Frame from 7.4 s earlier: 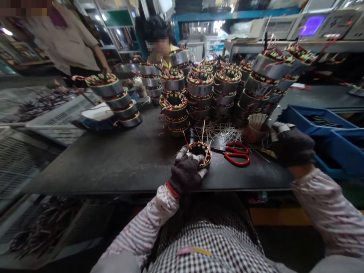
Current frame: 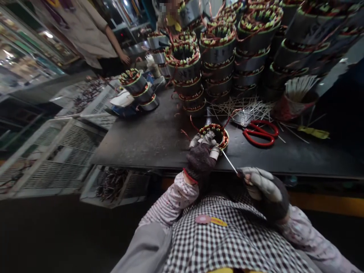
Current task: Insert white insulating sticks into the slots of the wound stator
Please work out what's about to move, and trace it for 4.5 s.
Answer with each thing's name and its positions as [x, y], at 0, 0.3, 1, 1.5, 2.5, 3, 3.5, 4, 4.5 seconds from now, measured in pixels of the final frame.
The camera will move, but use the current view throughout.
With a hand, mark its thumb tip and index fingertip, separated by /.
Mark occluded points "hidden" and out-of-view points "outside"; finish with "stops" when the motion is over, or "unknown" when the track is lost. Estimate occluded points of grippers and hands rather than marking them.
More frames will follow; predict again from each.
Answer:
white insulating stick: [229, 162] [226, 152] [224, 145] [222, 146] hidden hidden hidden hidden hidden
white insulating stick: hidden hidden hidden hidden hidden hidden [243, 145] [227, 149] [226, 143]
left hand: [215, 146]/[214, 138] [218, 143]/[217, 138] [221, 146]/[220, 145] [221, 147]/[220, 145] [224, 153]/[225, 151] [224, 150]/[224, 145] [220, 146]/[222, 142] [220, 141]/[221, 140] [224, 146]/[225, 145]
right hand: [244, 182]/[240, 175] [233, 155]/[230, 154] [226, 149]/[225, 148] [221, 148]/[222, 149] [218, 140]/[221, 145] unknown

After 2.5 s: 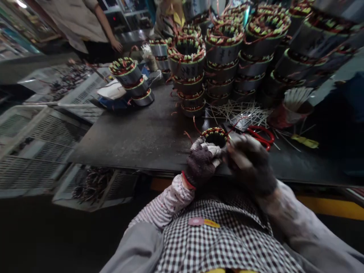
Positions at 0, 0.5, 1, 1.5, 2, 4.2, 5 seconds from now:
white insulating stick: hidden hidden [241, 151] [227, 155] [224, 148] [226, 117] [226, 117]
white insulating stick: hidden hidden hidden hidden hidden [232, 165] [226, 157]
left hand: [222, 159]/[223, 157] [222, 155]/[222, 151] [218, 152]/[220, 147] [218, 146]/[219, 145] [222, 152]/[223, 151] [214, 147]/[216, 141] [215, 148]/[215, 142]

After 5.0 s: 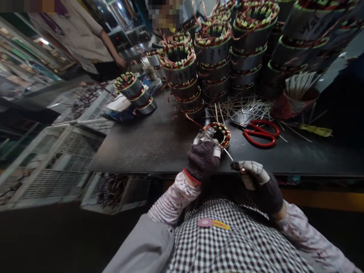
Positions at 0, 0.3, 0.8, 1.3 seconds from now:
white insulating stick: [229, 155] [225, 151] [226, 151] [226, 147]
left hand: [218, 146]/[217, 140] [214, 142]/[217, 132] [214, 144]/[218, 141] [224, 148]/[225, 147]
right hand: [244, 176]/[238, 170] [237, 172]/[231, 164] [227, 155]/[229, 153] [225, 148]/[223, 147]

